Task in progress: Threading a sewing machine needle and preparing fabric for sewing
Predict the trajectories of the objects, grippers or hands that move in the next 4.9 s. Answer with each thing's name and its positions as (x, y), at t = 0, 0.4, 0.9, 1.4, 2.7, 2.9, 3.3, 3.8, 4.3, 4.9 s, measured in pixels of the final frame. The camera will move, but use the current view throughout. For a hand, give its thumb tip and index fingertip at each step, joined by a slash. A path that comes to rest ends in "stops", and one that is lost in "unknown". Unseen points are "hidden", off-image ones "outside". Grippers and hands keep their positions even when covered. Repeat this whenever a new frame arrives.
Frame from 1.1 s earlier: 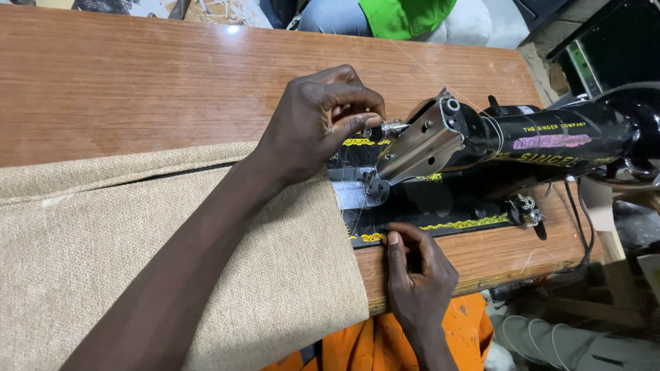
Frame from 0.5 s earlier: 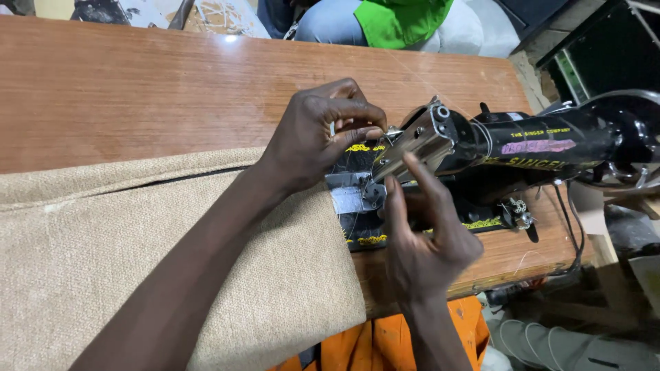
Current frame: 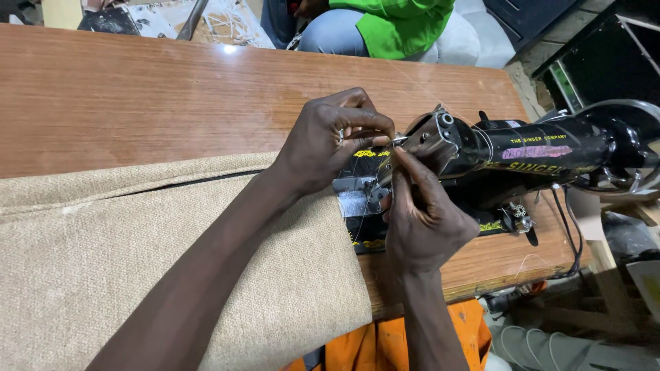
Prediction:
thin white sewing thread: (379, 177) (374, 179) (372, 184) (378, 175) (446, 284) (462, 326) (399, 277) (388, 211) (382, 192) (379, 190)
left hand: (388, 136)/(394, 131) (391, 139)/(396, 129) (389, 136)/(399, 128) (389, 137)/(397, 132) (474, 274)/(483, 257) (479, 356)/(464, 323) (444, 335)/(418, 343) (414, 339)/(407, 333) (392, 166)/(393, 161) (385, 157)/(369, 160)
right hand: (402, 162)/(399, 149) (396, 156)/(410, 141) (404, 151)/(428, 142) (401, 131)/(396, 142) outside outside (462, 286)/(445, 278) (392, 216)/(380, 215) (386, 204)/(377, 205) (382, 202)/(371, 204)

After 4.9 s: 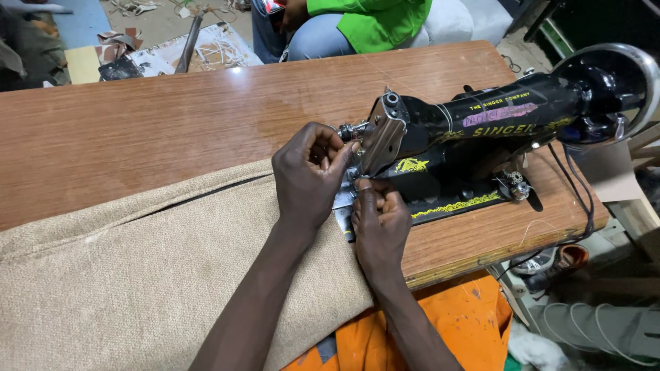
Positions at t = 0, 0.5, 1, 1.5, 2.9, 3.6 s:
thin white sewing thread: (357, 173) (365, 248) (406, 339) (347, 237) (400, 302) (378, 290)
left hand: (353, 140)/(338, 146) (362, 234)/(384, 231) (386, 345)/(382, 348) (356, 347)/(349, 338) (394, 316)/(397, 298) (360, 291)/(362, 295)
right hand: (365, 185)/(356, 189) (381, 259)/(374, 266) (460, 323)/(455, 326) (478, 296)/(469, 286) (415, 303)/(415, 303) (397, 292)/(383, 268)

